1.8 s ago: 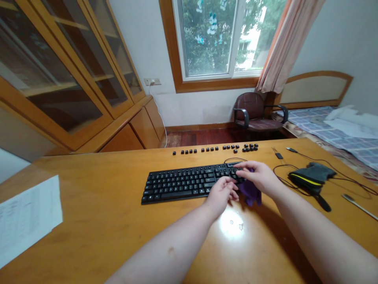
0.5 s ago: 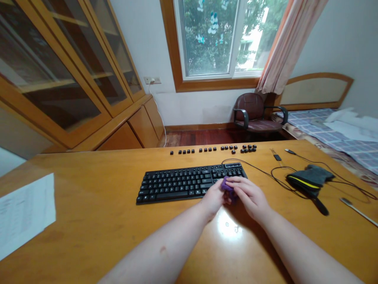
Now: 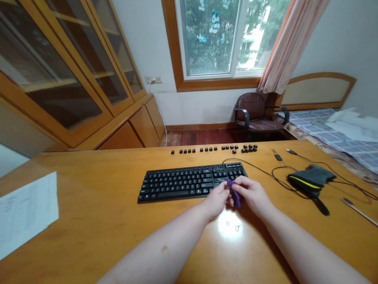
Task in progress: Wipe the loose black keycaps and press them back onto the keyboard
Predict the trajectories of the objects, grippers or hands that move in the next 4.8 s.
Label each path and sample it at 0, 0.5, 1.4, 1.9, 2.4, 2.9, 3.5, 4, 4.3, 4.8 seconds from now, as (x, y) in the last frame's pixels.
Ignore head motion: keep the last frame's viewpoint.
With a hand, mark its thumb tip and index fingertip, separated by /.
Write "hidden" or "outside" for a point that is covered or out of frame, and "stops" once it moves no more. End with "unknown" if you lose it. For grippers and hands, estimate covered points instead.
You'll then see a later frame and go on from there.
purple cloth: (234, 192) (234, 191) (234, 189) (234, 190) (238, 184) (233, 190) (244, 204) (245, 201) (247, 199) hidden
black keycap: (227, 185) (227, 182) (229, 183) (229, 182) (231, 185) (229, 183) (229, 186) (232, 189) (233, 175) (221, 167)
left hand: (233, 186)/(234, 189) (232, 184)/(235, 188) (235, 185)/(238, 184) (231, 183)/(234, 185) (233, 187)/(233, 191) (232, 185)/(235, 185) (229, 187)/(229, 192) (231, 188)/(233, 194) (235, 190)/(235, 196) (236, 191)/(236, 196)
right hand: (232, 185)/(232, 189) (230, 190)/(229, 191) (233, 186)/(231, 187) (234, 184)/(233, 186) (240, 181)/(236, 180) (234, 188)/(228, 182) (239, 188)/(235, 184) (235, 190)/(233, 187) (234, 176)/(234, 173) (221, 169)/(221, 168)

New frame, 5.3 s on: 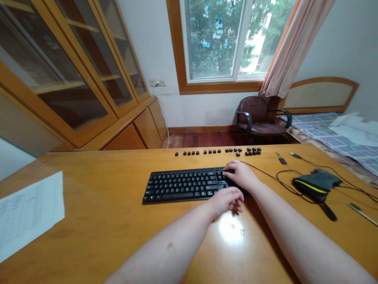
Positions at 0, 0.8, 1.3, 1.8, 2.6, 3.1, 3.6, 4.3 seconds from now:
black keycap: (238, 155) (238, 155) (238, 155) (238, 153) (233, 184) stops
left hand: (242, 193)/(242, 200) (242, 194)/(241, 200) (242, 194)/(241, 200) (242, 195)/(241, 200) (229, 180)/(233, 186) (228, 179)/(228, 188) (229, 180)/(228, 188) (230, 180)/(231, 186)
right hand: (224, 173)/(224, 172) (226, 169)/(225, 170) (242, 155)/(242, 152) (238, 156)/(237, 154) (232, 187)/(231, 183) (247, 181)/(238, 172) (238, 178)/(242, 178) (242, 184)/(242, 179)

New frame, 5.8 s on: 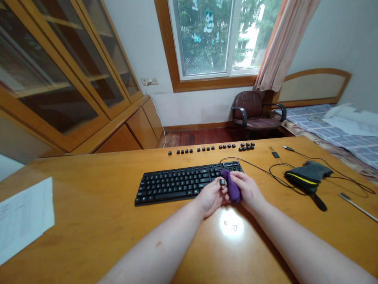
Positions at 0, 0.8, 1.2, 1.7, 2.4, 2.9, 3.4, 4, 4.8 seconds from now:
purple cloth: (232, 187) (229, 193) (227, 192) (227, 192) (226, 193) (226, 192) (237, 195) (241, 194) hidden
black keycap: (223, 182) (222, 184) (222, 182) (222, 183) (224, 181) (223, 181) (221, 182) (229, 170) (221, 166)
left hand: (224, 179)/(225, 185) (226, 181)/(231, 181) (225, 179)/(229, 176) (226, 181)/(229, 177) (227, 181)/(229, 175) (226, 180)/(228, 177) (222, 180)/(220, 188) (224, 180)/(226, 189) (226, 181)/(228, 190)
right hand: (229, 177)/(225, 176) (224, 186)/(222, 182) (224, 186)/(221, 175) (223, 186)/(221, 178) (225, 185)/(223, 176) (226, 182)/(223, 179) (235, 179)/(231, 178) (230, 173)/(228, 167) (222, 169)/(219, 167)

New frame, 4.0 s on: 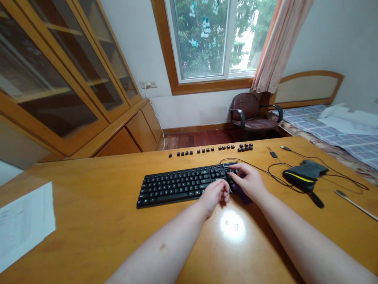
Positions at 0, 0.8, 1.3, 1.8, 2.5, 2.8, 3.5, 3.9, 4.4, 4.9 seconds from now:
purple cloth: (242, 193) hidden hidden hidden hidden hidden (235, 187) (249, 175) (238, 181) (224, 186)
black keycap: (229, 170) (221, 167) (221, 169) hidden hidden hidden hidden hidden hidden hidden
black keycap: (239, 150) (239, 150) (239, 150) (239, 150) (239, 150) (233, 157) (223, 183) stops
left hand: (225, 181)/(227, 189) (226, 181)/(228, 190) (227, 181)/(228, 191) (226, 182)/(229, 191) (227, 182)/(229, 191) (227, 182)/(228, 189) (222, 178)/(226, 184) (222, 179)/(222, 186) (222, 178)/(224, 186) (224, 179)/(229, 179)
right hand: (230, 173)/(228, 168) (222, 170)/(219, 168) (221, 169)/(220, 169) (244, 150)/(242, 148) (239, 151)/(239, 149) (235, 161)/(234, 157) (227, 188)/(223, 182) (249, 172)/(246, 167) (240, 174)/(239, 168) (225, 188)/(220, 181)

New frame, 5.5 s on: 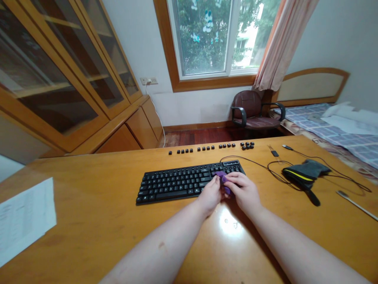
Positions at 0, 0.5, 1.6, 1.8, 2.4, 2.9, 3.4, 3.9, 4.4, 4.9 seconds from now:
purple cloth: (224, 181) (227, 184) (228, 186) (227, 186) (227, 186) (229, 185) (228, 184) (224, 178) (232, 186) (245, 190)
black keycap: (221, 181) (222, 180) (226, 179) (225, 178) (224, 178) (225, 178) (223, 178) (219, 177) (221, 180) (233, 163)
left hand: (221, 175)/(227, 177) (224, 177)/(226, 177) (225, 179)/(226, 180) (225, 178)/(225, 179) (224, 178)/(226, 180) (225, 178)/(227, 181) (224, 178)/(226, 181) (221, 176)/(223, 178) (221, 176)/(223, 181) (224, 178)/(225, 185)
right hand: (226, 182)/(223, 180) (226, 182)/(226, 182) (227, 181)/(227, 182) (227, 181)/(224, 180) (228, 181)/(226, 180) (232, 177)/(227, 176) (229, 182)/(224, 177) (228, 185)/(223, 184) (226, 186)/(221, 176) (234, 165)/(230, 162)

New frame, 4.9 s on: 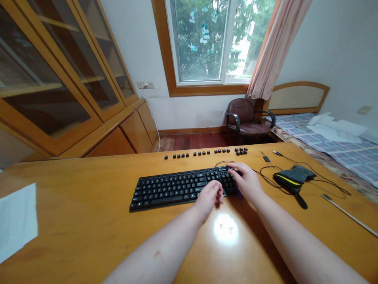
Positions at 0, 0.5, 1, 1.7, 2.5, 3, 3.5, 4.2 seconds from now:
black keycap: (238, 154) (238, 154) (238, 154) (238, 154) (238, 154) (237, 153) (239, 154) (223, 183)
right hand: (229, 170)/(225, 166) (223, 172)/(219, 170) (222, 171)/(220, 171) (222, 171)/(222, 173) (244, 156)/(245, 151) (240, 156)/(238, 151) (239, 156)/(239, 153) (225, 189)/(221, 184)

